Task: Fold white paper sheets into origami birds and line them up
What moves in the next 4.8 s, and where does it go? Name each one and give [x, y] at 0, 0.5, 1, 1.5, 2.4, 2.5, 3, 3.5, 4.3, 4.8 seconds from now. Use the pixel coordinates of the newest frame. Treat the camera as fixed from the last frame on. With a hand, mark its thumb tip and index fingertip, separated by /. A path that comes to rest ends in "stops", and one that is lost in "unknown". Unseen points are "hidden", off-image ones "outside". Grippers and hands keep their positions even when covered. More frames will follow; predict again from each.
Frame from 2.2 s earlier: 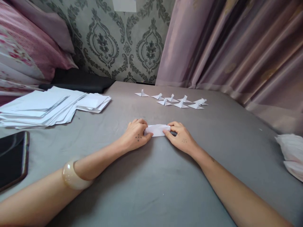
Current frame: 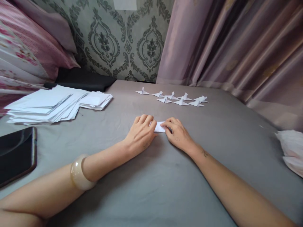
small white folded paper sheet: [158, 127] [160, 117] [159, 125] [159, 126] [157, 127] stops
left hand: [156, 132]/[155, 127] [153, 119]/[155, 120] [150, 131]/[155, 127] [155, 127]/[152, 133] [152, 124]/[151, 125] [152, 124]/[151, 124] [148, 121]/[150, 121] [156, 136]/[158, 130] [154, 134]/[156, 130] [153, 133]/[150, 131]
right hand: [167, 128]/[160, 126] [171, 120]/[168, 113] [163, 131]/[158, 132] [161, 128]/[164, 133] [161, 128]/[164, 128] [161, 128]/[164, 126] [161, 128]/[156, 125] [160, 129]/[157, 126] [169, 126]/[165, 123] [169, 129]/[163, 120]

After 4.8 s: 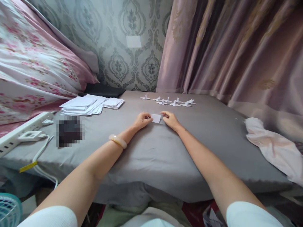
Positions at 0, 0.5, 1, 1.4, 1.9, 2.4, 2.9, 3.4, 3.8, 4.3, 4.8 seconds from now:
small white folded paper sheet: [156, 118] [154, 114] [156, 114] [156, 117] [157, 119] [163, 114] [161, 114] [160, 115] [159, 116] [163, 116] [162, 112]
left hand: [153, 120]/[151, 119] [152, 113]/[150, 113] [154, 115]/[153, 116] [156, 116]/[156, 114] [157, 114]/[155, 115] [161, 109]/[160, 107] [157, 114]/[160, 110] [159, 110]/[161, 111] [159, 110]/[160, 114] [157, 106]/[159, 109] [162, 111]/[160, 115]
right hand: [164, 118]/[160, 114] [157, 116]/[156, 115] [159, 115]/[160, 108] [158, 118]/[157, 114] [159, 116]/[158, 114] [165, 112]/[165, 112] [167, 109]/[162, 113] [164, 112]/[162, 112] [163, 117]/[160, 115] [165, 115]/[163, 118] [165, 113]/[166, 114]

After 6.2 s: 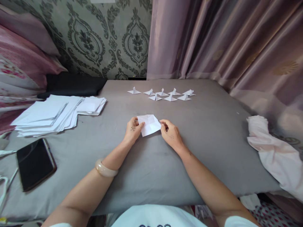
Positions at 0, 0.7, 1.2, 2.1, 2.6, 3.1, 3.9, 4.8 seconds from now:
left hand: [145, 122]/[142, 119] [152, 130]/[150, 127] [151, 130]/[150, 133] [151, 126]/[149, 126] [152, 127]/[149, 126] [147, 130]/[149, 126] [151, 128]/[153, 129] [150, 132]/[157, 131]
right hand: [163, 126]/[159, 122] [161, 127]/[156, 127] [160, 130]/[156, 128] [159, 126]/[158, 127] [161, 125]/[159, 126] [160, 130]/[153, 129] [160, 130]/[153, 129] [166, 125]/[164, 125]

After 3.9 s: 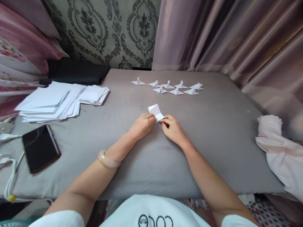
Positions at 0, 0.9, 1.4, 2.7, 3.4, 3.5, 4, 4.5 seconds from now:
left hand: [155, 121]/[156, 123] [153, 125]/[160, 125] [153, 125]/[165, 122] [156, 123]/[154, 124] [156, 118]/[155, 116] [155, 118]/[155, 116] [148, 120]/[153, 117] [151, 120]/[153, 121]
right hand: [164, 124]/[157, 123] [171, 119]/[168, 120] [168, 119]/[165, 119] [163, 124]/[163, 124] [165, 122]/[165, 122] [167, 122]/[165, 121] [164, 124]/[157, 123] [165, 125]/[156, 122]

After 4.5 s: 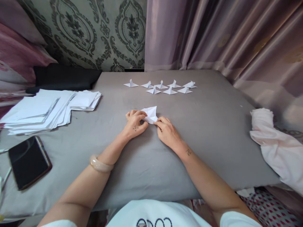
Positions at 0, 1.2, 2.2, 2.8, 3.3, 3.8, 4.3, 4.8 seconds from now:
left hand: [146, 123]/[148, 123] [152, 124]/[155, 125] [148, 124]/[155, 123] [142, 126]/[150, 124] [151, 123]/[149, 123] [145, 126]/[152, 116] [143, 125]/[151, 118] [149, 121]/[150, 113]
right hand: [160, 126]/[151, 124] [161, 127]/[152, 126] [160, 123]/[160, 123] [162, 123]/[159, 124] [160, 123]/[159, 125] [161, 125]/[155, 126] stops

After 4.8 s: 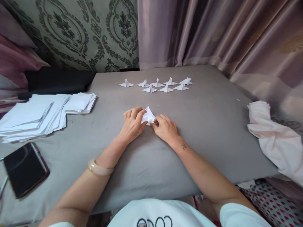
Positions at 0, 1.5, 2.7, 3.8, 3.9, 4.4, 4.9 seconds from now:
left hand: [146, 121]/[147, 112] [148, 127]/[154, 125] [143, 121]/[147, 113] [142, 120]/[140, 111] [143, 120]/[142, 115] [149, 125]/[153, 124] [146, 126]/[157, 123]
right hand: [152, 123]/[154, 124] [159, 122]/[159, 121] [159, 118]/[155, 120] [158, 124]/[152, 125] [158, 124]/[151, 124] [161, 126]/[153, 126] [167, 122]/[161, 123]

